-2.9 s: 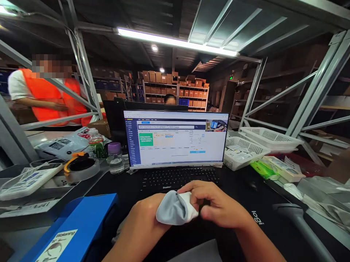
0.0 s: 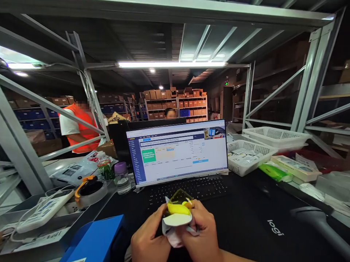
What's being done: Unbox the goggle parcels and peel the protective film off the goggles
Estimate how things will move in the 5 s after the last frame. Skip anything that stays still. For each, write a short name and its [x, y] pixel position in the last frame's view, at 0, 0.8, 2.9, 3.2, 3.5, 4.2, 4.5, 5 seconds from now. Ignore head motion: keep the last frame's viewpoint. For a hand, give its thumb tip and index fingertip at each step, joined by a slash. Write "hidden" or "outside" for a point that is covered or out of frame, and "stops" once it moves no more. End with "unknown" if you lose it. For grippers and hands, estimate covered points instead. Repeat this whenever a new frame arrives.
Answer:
yellow goggle lens: [179, 203] [180, 208] hidden [176, 241] [176, 215] [156, 194] [170, 199] [169, 191]
gray cleaning cloth: [178, 226] [192, 198] [179, 251] [197, 251] [195, 222] [177, 226] [186, 196] [173, 213]
left hand: [166, 220]/[165, 205] [174, 218]/[173, 199] [170, 232]/[174, 237] [166, 231]/[171, 233] [162, 216]/[168, 192] [162, 207]/[161, 204] [175, 212]/[172, 214] [172, 216]/[169, 227]
right hand: [176, 222]/[195, 238] [188, 196]/[195, 200] [176, 243]/[194, 235] outside/[212, 227] [198, 223]/[211, 215] [184, 227]/[191, 228] [192, 192]/[198, 199] [173, 215]/[190, 221]

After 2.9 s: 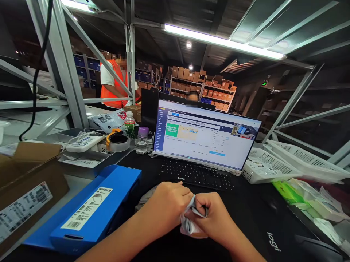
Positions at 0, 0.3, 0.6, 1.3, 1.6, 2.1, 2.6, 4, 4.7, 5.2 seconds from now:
yellow goggle lens: hidden [193, 210] [195, 190] [180, 165] [194, 175] [194, 168] hidden hidden hidden [207, 206]
gray cleaning cloth: [192, 218] [210, 226] [211, 203] [194, 199] [211, 177] [197, 187] [209, 182] [216, 229] [210, 218] [234, 208]
left hand: [187, 201]/[190, 206] [185, 198]/[190, 202] [182, 186]/[193, 167] [184, 178]/[182, 175] [195, 187]/[191, 187] [194, 189]/[187, 197] [203, 201]/[196, 201] [193, 223]/[202, 225] [199, 214]/[203, 216] [197, 218]/[202, 208]
right hand: [189, 211]/[209, 213] [211, 237]/[228, 214] [213, 205]/[229, 204] [198, 202]/[206, 206] [220, 177]/[219, 185] [198, 189]/[207, 200] [207, 181]/[214, 197] [211, 229]/[228, 221] [208, 225]/[222, 214] [227, 217]/[238, 196]

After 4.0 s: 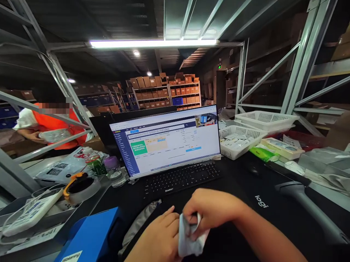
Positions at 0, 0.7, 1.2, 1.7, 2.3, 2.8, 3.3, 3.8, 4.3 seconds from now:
yellow goggle lens: hidden hidden [180, 216] [164, 186] [184, 202] [182, 201] [188, 176] [192, 171] [197, 173]
gray cleaning cloth: [191, 236] [184, 228] [198, 207] [168, 208] [218, 164] [223, 179] [230, 203] stops
white translucent lens sleeve: hidden hidden hidden hidden hidden hidden outside outside [179, 231]
left hand: [178, 237]/[186, 235] [178, 227]/[184, 226] [173, 235]/[178, 220] unknown
right hand: [193, 235]/[202, 220] [189, 233]/[198, 215] [198, 218]/[208, 188] [159, 213]/[181, 214] [212, 161]/[219, 159] [204, 198]/[188, 170] [203, 185]/[193, 161] [204, 180]/[195, 156] [217, 184]/[209, 152]

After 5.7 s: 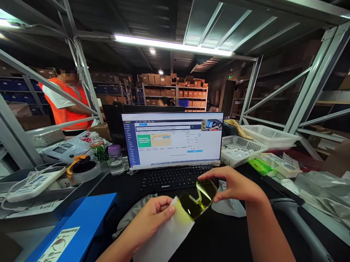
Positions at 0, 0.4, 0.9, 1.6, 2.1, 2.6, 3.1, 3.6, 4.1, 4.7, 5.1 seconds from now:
yellow goggle lens: [197, 200] [194, 201] [188, 211] [190, 213] [183, 211] [174, 198] [165, 205] [187, 187] [189, 174] [156, 250] [157, 251]
white translucent lens sleeve: [166, 233] [167, 232] [163, 236] [171, 233] [169, 226] [164, 213] [159, 205] [184, 185] [187, 174] [156, 248] [158, 248]
black zippered goggle case: [131, 218] [131, 218] [131, 218] [131, 218] [131, 218] [131, 218] [131, 218] [131, 218] [146, 220] outside outside
left hand: [178, 205]/[178, 213] [176, 200]/[177, 217] [176, 201]/[179, 215] [180, 205]/[180, 226] [176, 199]/[180, 216] [167, 189]/[173, 199] [160, 188]/[167, 191] [174, 210]/[166, 186] [131, 240]/[138, 229] outside outside
right hand: [213, 206]/[199, 179] [211, 206]/[196, 179] [201, 217]/[184, 191] [202, 219]/[184, 195] [193, 225]/[176, 192] [182, 201]/[186, 165] [171, 216]/[172, 175] [192, 177]/[192, 169] [196, 169]/[196, 155] [171, 232]/[170, 223] [173, 238]/[169, 234]

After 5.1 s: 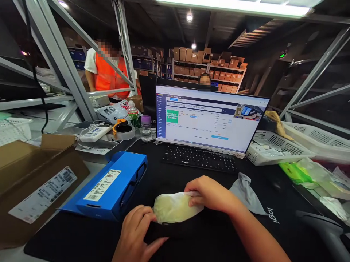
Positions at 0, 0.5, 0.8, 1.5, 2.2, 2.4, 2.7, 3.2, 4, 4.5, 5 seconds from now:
yellow goggle lens: [175, 209] [174, 219] [175, 207] hidden hidden hidden hidden hidden hidden hidden hidden
white translucent lens sleeve: [177, 207] [176, 218] [176, 207] [183, 198] [175, 195] [172, 189] [181, 182] hidden hidden hidden [177, 193]
black zippered goggle case: [176, 227] [176, 234] [178, 223] [183, 212] [179, 199] [177, 192] [170, 187] [166, 187] [169, 195] [175, 186] [177, 199]
left hand: [164, 232]/[156, 221] [163, 229]/[165, 227] [170, 228]/[166, 222] [170, 222]/[183, 183] [171, 210]/[172, 181] [166, 201]/[167, 177] [162, 196]/[162, 174] [161, 195]/[162, 174] [159, 211]/[163, 179] [162, 197]/[161, 175] [171, 216]/[169, 178]
right hand: [189, 205]/[186, 200] [179, 216]/[174, 214] [188, 209]/[183, 206] [197, 201]/[193, 202] [184, 227]/[179, 196] [203, 202]/[198, 190] [192, 191]/[187, 187] [181, 206]/[177, 184] [178, 214]/[173, 180] [195, 192]/[189, 182] [193, 187]/[185, 184]

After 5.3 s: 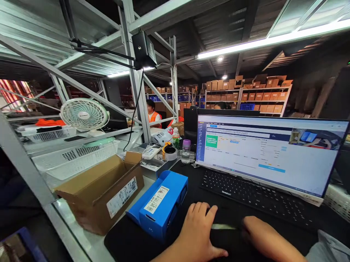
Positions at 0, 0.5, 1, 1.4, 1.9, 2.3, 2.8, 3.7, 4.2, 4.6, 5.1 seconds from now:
white translucent lens sleeve: [222, 227] [218, 219] [214, 209] [210, 200] hidden hidden hidden hidden hidden hidden hidden
black zippered goggle case: [227, 235] [223, 235] [213, 214] [210, 207] [243, 239] [230, 225] [221, 233] [233, 228] [250, 212] [245, 217] [248, 209]
blue cardboard goggle box: [160, 204] [160, 204] [160, 204] [160, 204] [160, 204] [160, 204] [160, 204] [164, 205] [173, 217] [172, 214] [177, 216]
left hand: outside/[216, 207] outside/[222, 218] [216, 222]/[194, 188] [213, 227]/[202, 193] outside/[228, 215] [219, 249]/[215, 195] outside/[202, 207] [147, 195]/[145, 195] [153, 248]/[148, 226] [152, 206]/[150, 201] [150, 179]/[147, 176]
right hand: [245, 231]/[241, 236] [230, 229]/[241, 249] [231, 207]/[226, 221] [227, 219]/[224, 238] [249, 194]/[247, 210] [249, 204]/[243, 184] [231, 239]/[224, 198] [248, 215]/[235, 190] [269, 196]/[255, 189] [266, 203]/[251, 185] [270, 196]/[256, 185]

